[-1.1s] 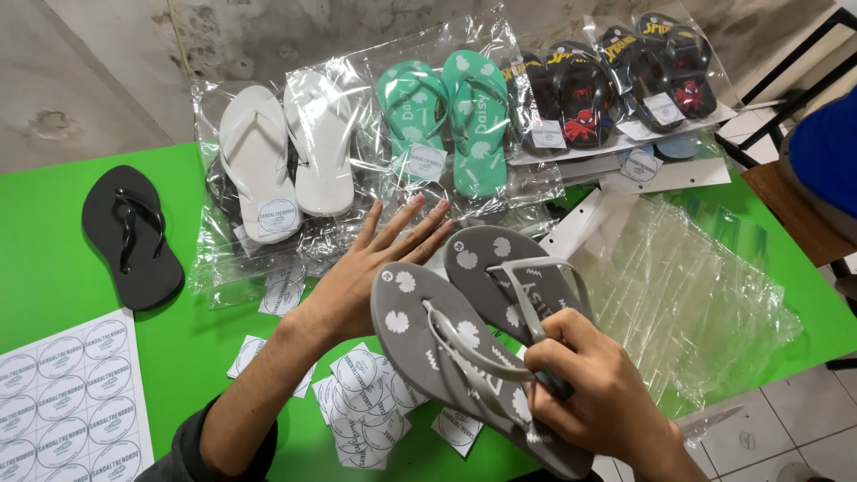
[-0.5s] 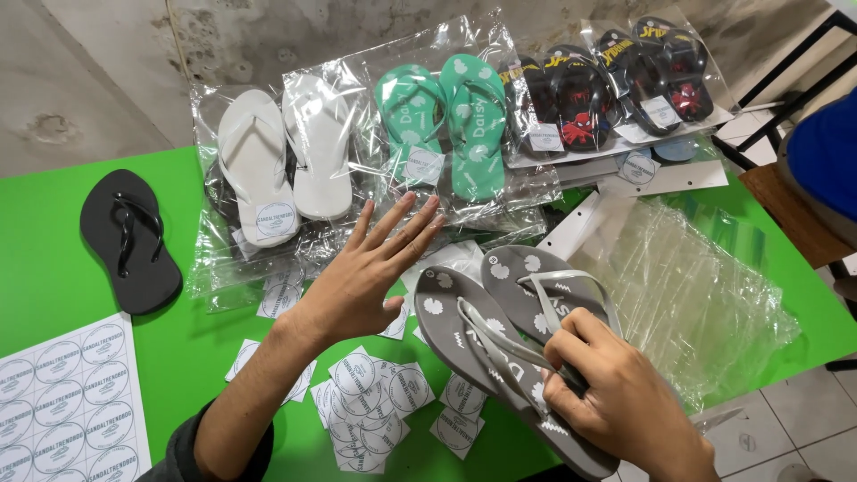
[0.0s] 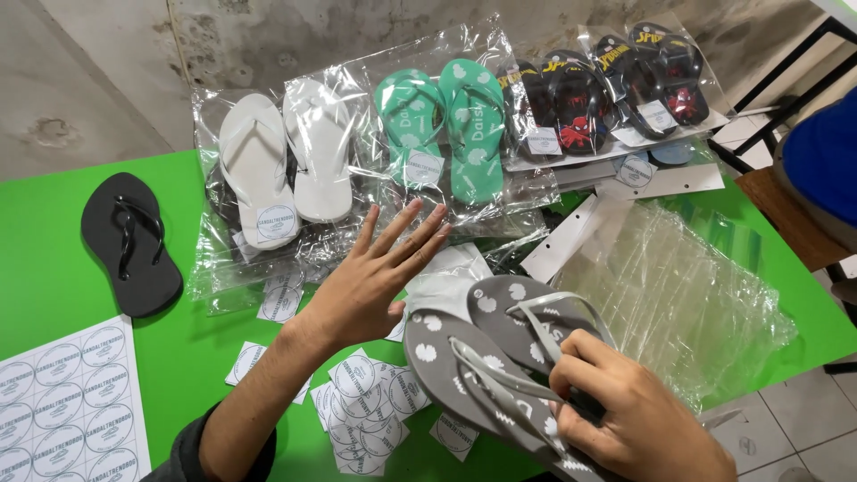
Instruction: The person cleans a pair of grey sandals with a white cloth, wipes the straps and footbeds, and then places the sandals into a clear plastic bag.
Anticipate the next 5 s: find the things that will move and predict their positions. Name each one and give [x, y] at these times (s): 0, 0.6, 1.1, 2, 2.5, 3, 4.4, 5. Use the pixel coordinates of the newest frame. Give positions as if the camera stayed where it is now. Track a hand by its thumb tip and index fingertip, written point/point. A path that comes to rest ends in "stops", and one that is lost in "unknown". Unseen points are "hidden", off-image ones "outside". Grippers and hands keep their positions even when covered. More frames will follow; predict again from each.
pair of grey daisy-print sandals: [509, 368] [509, 349] [525, 368] [487, 398] [487, 398] [487, 398] [472, 401] [468, 389]
left hand: [401, 303]/[449, 228] [436, 321]/[455, 235] [414, 304]/[450, 227] [405, 300]/[449, 228] [393, 296]/[444, 224] [376, 292]/[437, 217] [387, 297]/[444, 228] [395, 302]/[446, 231]
right hand: [562, 407]/[565, 405] [546, 375]/[553, 370] [556, 381]/[574, 389] [538, 286]/[538, 257] [523, 258]/[527, 251] [547, 290]/[537, 278] [502, 387]/[531, 386] [464, 447]/[488, 397]

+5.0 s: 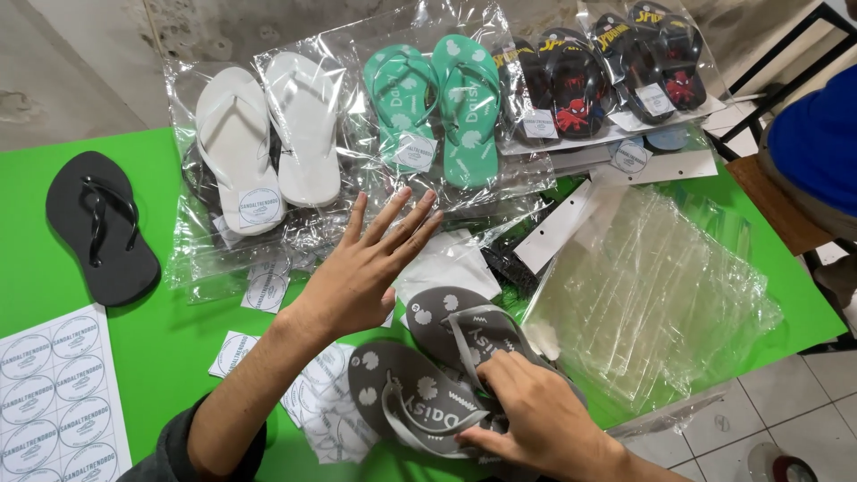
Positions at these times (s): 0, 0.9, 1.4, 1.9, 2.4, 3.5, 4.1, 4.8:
pair of grey daisy-print sandals: [462, 378] [498, 331] [521, 333] [514, 327] [521, 323] [492, 381] stops
left hand: [386, 289]/[441, 217] [425, 308]/[447, 222] [390, 298]/[449, 220] [409, 308]/[474, 239] [403, 302]/[483, 247] [398, 284]/[462, 229] [401, 292]/[460, 224] [385, 286]/[442, 213]
right hand: [457, 436]/[482, 385] [539, 357]/[552, 358] [543, 353]/[577, 358] [523, 354]/[554, 352] [509, 346]/[535, 346] [520, 395]/[534, 384] [528, 247]/[531, 224] [546, 281]/[541, 272]

